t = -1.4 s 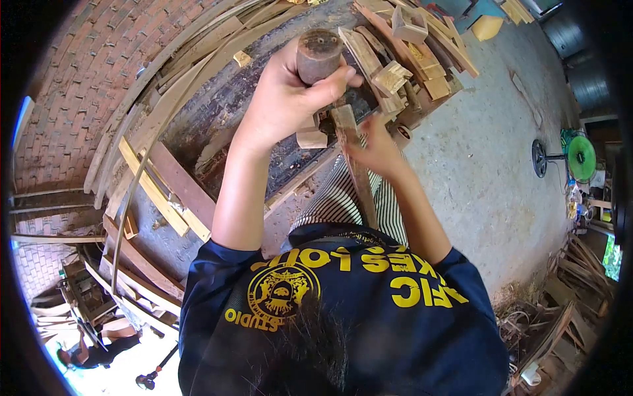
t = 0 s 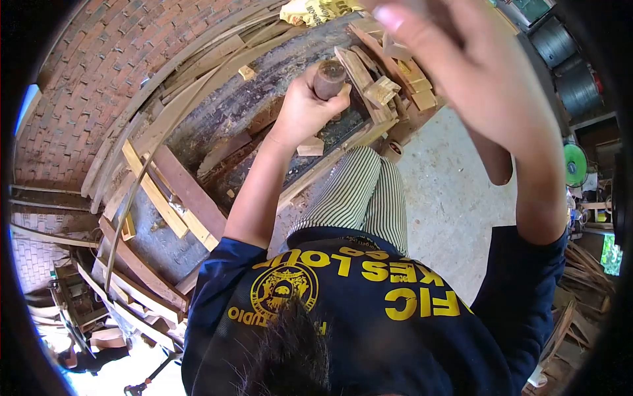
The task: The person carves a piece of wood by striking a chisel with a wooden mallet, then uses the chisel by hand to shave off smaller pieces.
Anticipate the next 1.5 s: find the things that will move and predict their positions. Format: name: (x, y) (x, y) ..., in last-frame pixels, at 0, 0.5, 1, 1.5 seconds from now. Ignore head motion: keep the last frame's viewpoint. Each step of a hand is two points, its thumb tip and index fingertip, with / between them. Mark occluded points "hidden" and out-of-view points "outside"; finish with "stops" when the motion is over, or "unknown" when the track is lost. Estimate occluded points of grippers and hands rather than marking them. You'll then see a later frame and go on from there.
long brown wooden block mallet: (450, 79) (444, 74) (393, 79) (356, 105)
left hand: (349, 93)/(343, 80) (341, 95)/(334, 88) (337, 100)/(332, 95) (337, 110)/(338, 99)
right hand: (381, 14)/outside (391, 53)/(408, 45) (370, 75)/(385, 52) (349, 118)/(367, 101)

